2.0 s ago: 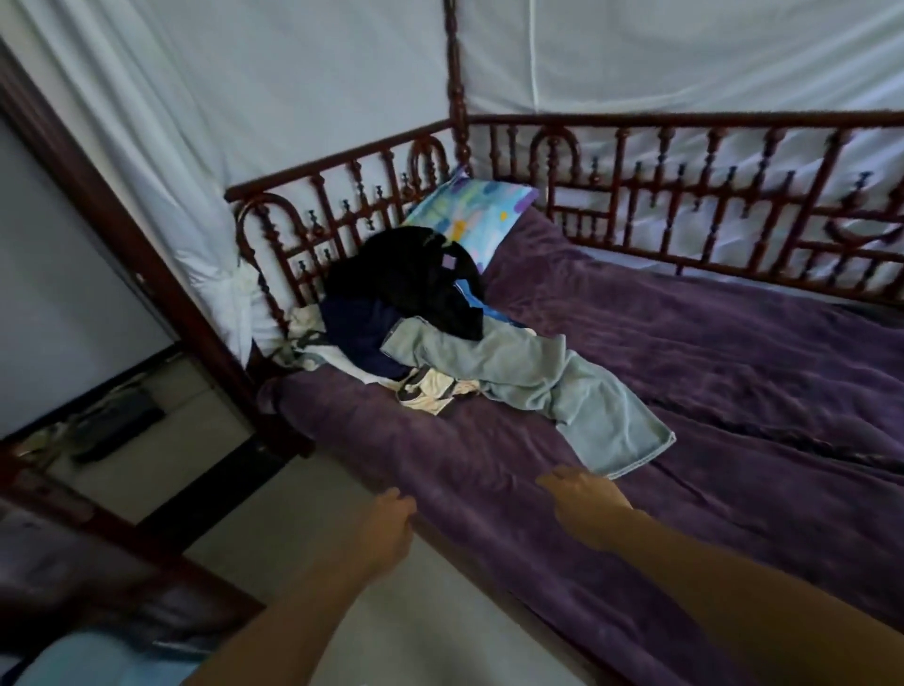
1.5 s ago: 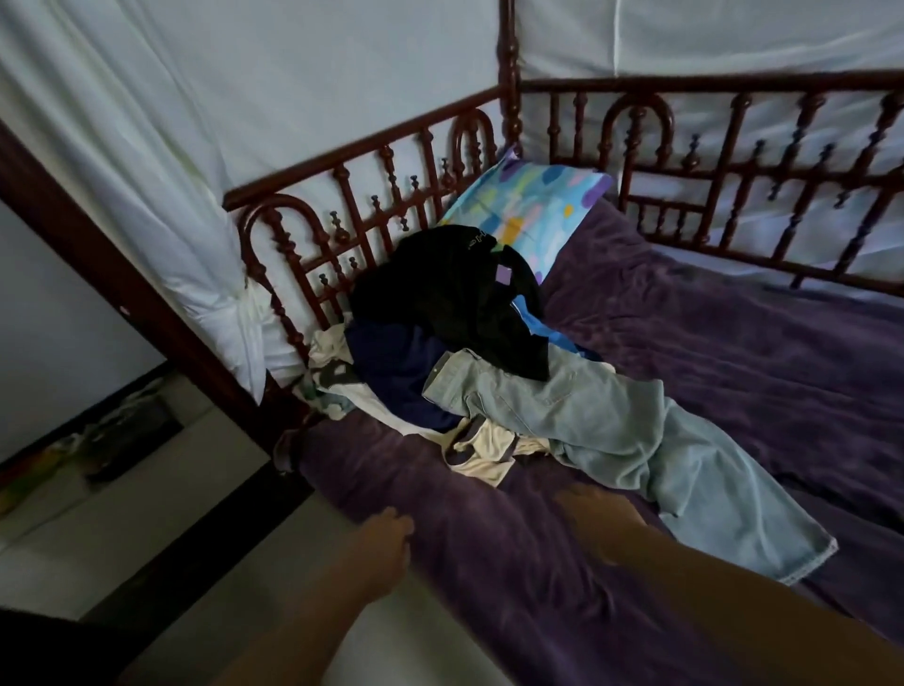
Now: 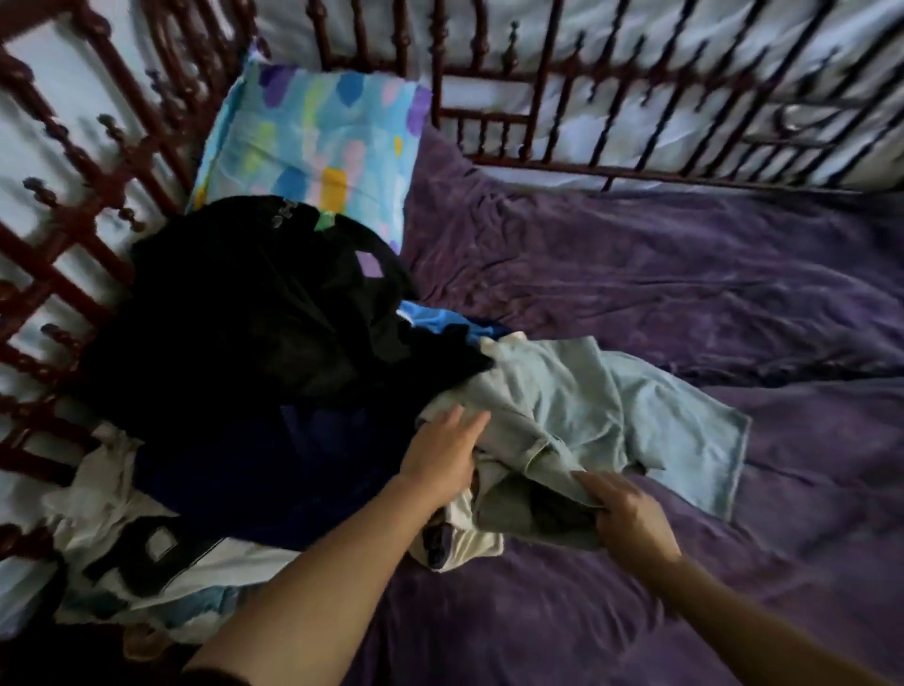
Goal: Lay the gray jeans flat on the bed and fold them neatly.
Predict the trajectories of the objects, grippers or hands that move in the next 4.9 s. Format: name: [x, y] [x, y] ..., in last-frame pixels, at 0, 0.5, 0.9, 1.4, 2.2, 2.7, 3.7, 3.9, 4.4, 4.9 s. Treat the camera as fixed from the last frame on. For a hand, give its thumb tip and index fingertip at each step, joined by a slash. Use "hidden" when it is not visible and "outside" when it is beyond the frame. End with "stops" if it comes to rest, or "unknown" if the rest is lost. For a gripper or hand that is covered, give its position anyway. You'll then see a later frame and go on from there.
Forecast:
gray jeans: [572, 424] [676, 493] [753, 471] [700, 425] [796, 107] [702, 410] [876, 557] [866, 538] [851, 496] [715, 473]
left hand: [470, 451]/[484, 407] [756, 663]/[706, 530] [806, 530]/[797, 528] [738, 343]/[853, 336] unknown
right hand: [603, 513]/[574, 477] outside/[874, 557] outside outside unknown

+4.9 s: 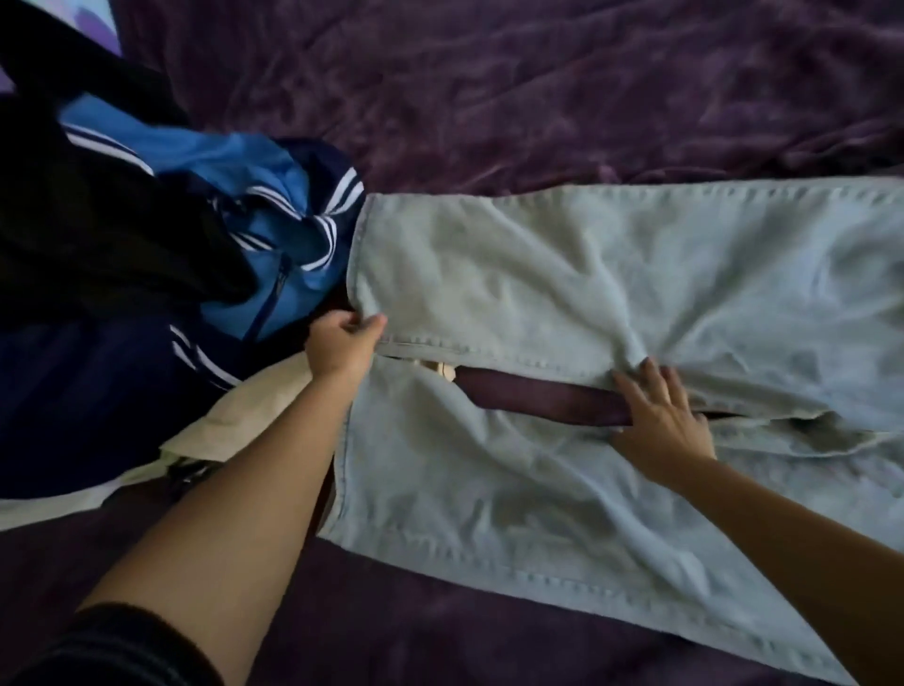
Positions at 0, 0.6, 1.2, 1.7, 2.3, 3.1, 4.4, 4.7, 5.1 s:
gray jeans: [650, 354] [647, 372] [778, 460] [847, 494] [821, 396] [751, 324] [630, 317] [609, 301] [627, 311]
left hand: [380, 316]/[365, 323] [354, 487]/[341, 472] [719, 669]/[710, 643] outside [771, 393]/[743, 387] [721, 234]/[706, 209] [412, 363]/[391, 328] [361, 249]/[361, 239] [379, 222]/[348, 218]
right hand: [609, 431]/[616, 367] [601, 438]/[607, 365] outside outside outside outside [615, 287]/[621, 266] [613, 223]/[622, 222] [562, 253]/[570, 211]

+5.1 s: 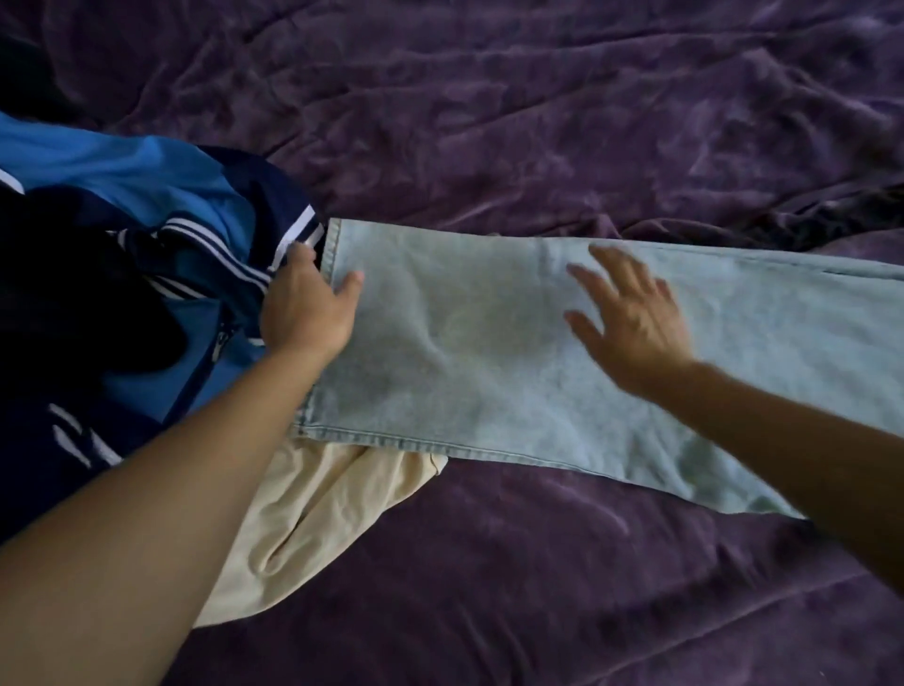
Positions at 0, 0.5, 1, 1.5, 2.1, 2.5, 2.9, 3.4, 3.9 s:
gray jeans: [636, 375] [707, 379] outside [851, 399] [861, 395] [787, 389] [758, 378] [771, 379] [715, 383]
left hand: [354, 268]/[311, 259] [360, 313]/[355, 301] [845, 377]/[844, 362] [765, 460]/[751, 399] [783, 462]/[758, 438] [799, 482]/[781, 445] [784, 498]/[791, 437] [567, 470]/[593, 462] [651, 368]/[637, 323]
right hand: [571, 313]/[580, 265] [573, 356]/[584, 304] [841, 438]/[853, 399] outside outside [833, 399]/[821, 363] outside [751, 383]/[773, 321] [723, 318]/[728, 262]

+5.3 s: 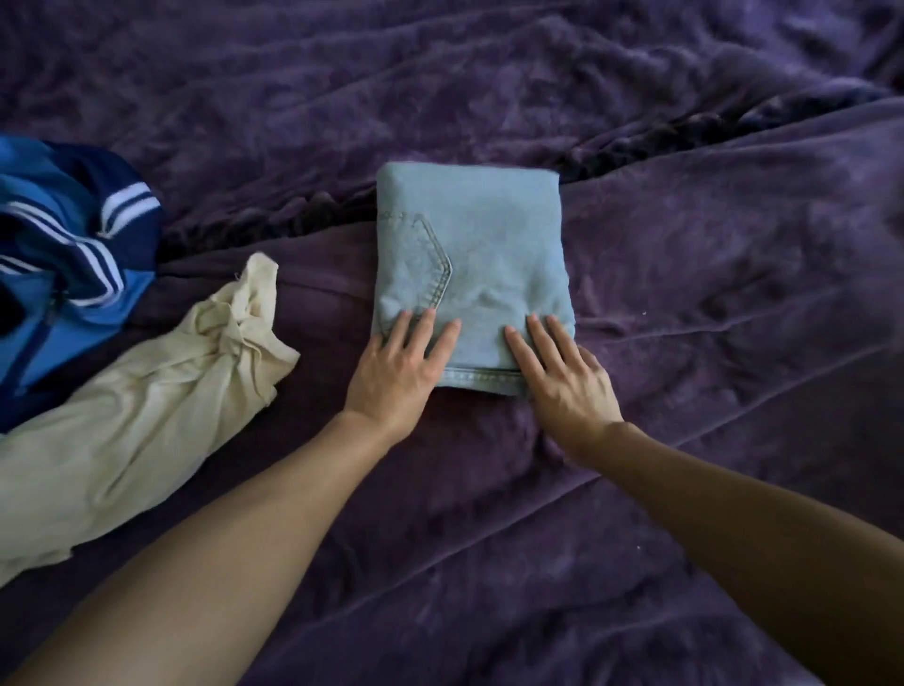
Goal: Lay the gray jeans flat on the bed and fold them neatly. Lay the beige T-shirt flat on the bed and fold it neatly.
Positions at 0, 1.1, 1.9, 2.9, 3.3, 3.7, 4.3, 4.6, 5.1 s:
gray jeans: [473, 273] hidden outside outside stops
beige sleeveless T-shirt: [148, 417] [148, 417] [148, 417] [148, 417] [148, 417] [148, 417] [148, 417] [148, 417] [45, 455]

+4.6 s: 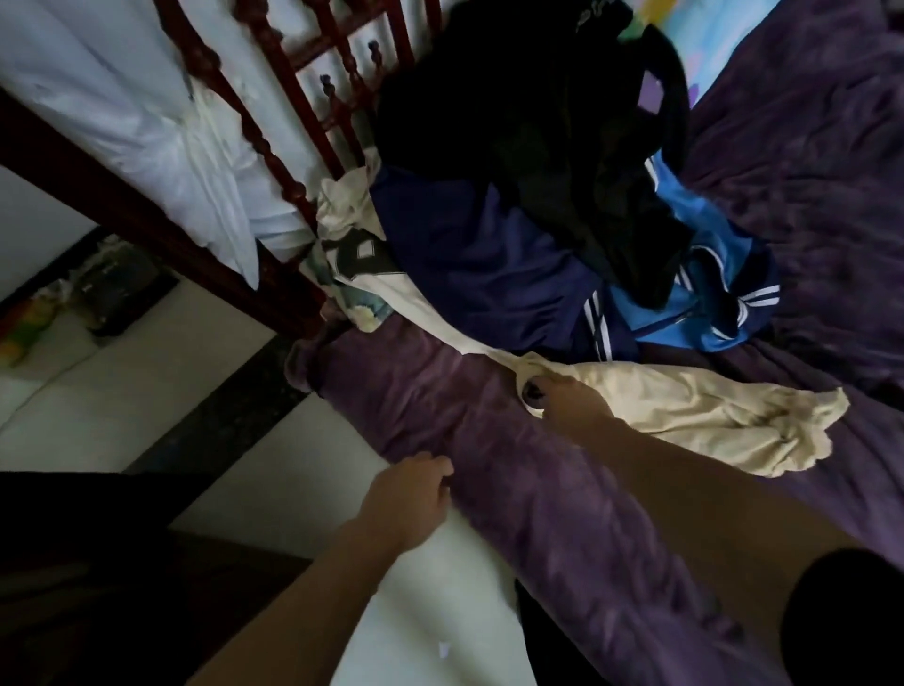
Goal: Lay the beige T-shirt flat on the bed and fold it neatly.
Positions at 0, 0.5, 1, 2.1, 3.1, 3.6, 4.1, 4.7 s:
beige sleeveless T-shirt: [678, 413] [673, 401] [695, 333] outside [863, 550] outside outside outside
left hand: [449, 481]/[451, 465] [506, 397]/[504, 381] [582, 261]/[576, 269] outside outside outside [827, 465]/[809, 446] [888, 331]/[886, 325]
right hand: [546, 408]/[535, 382] [592, 347]/[585, 339] [681, 173]/[672, 212] unknown

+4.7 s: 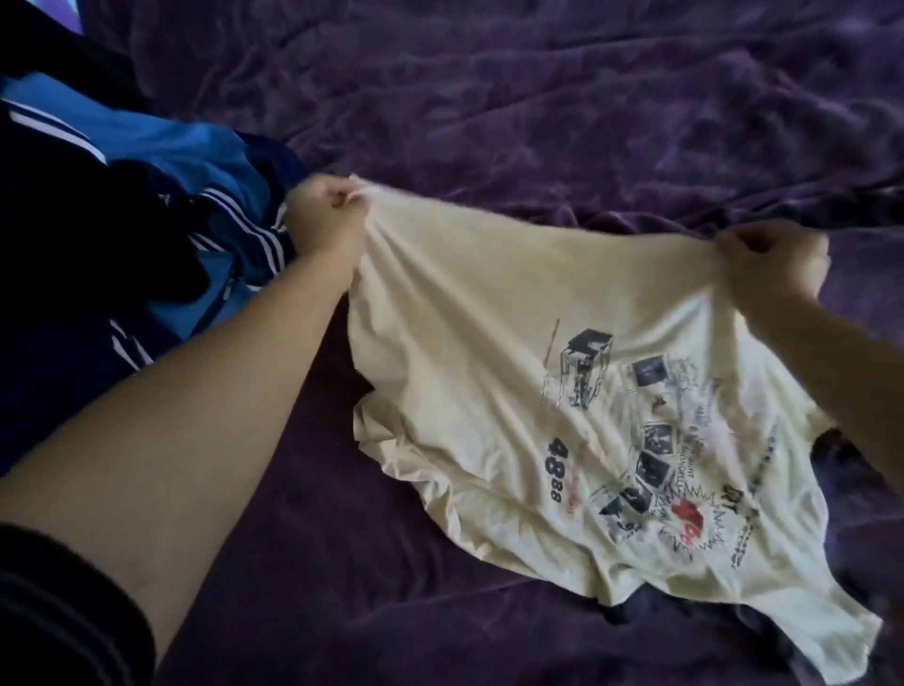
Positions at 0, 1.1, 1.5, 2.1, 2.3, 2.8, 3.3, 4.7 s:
beige sleeveless T-shirt: [593, 403] [558, 477] [545, 499] [538, 498] [549, 463] [553, 355] [529, 355] [513, 349]
left hand: [363, 195]/[360, 188] [274, 618]/[251, 648] [281, 644]/[273, 612] [286, 635]/[313, 630] [343, 521]/[338, 494] [397, 236]/[393, 212] [563, 458]/[589, 438] [527, 413]/[545, 393]
right hand: [726, 236]/[726, 235] outside/[579, 683] outside outside [711, 548]/[713, 539] [714, 310]/[722, 291] [827, 441]/[861, 404] [645, 389]/[661, 381]

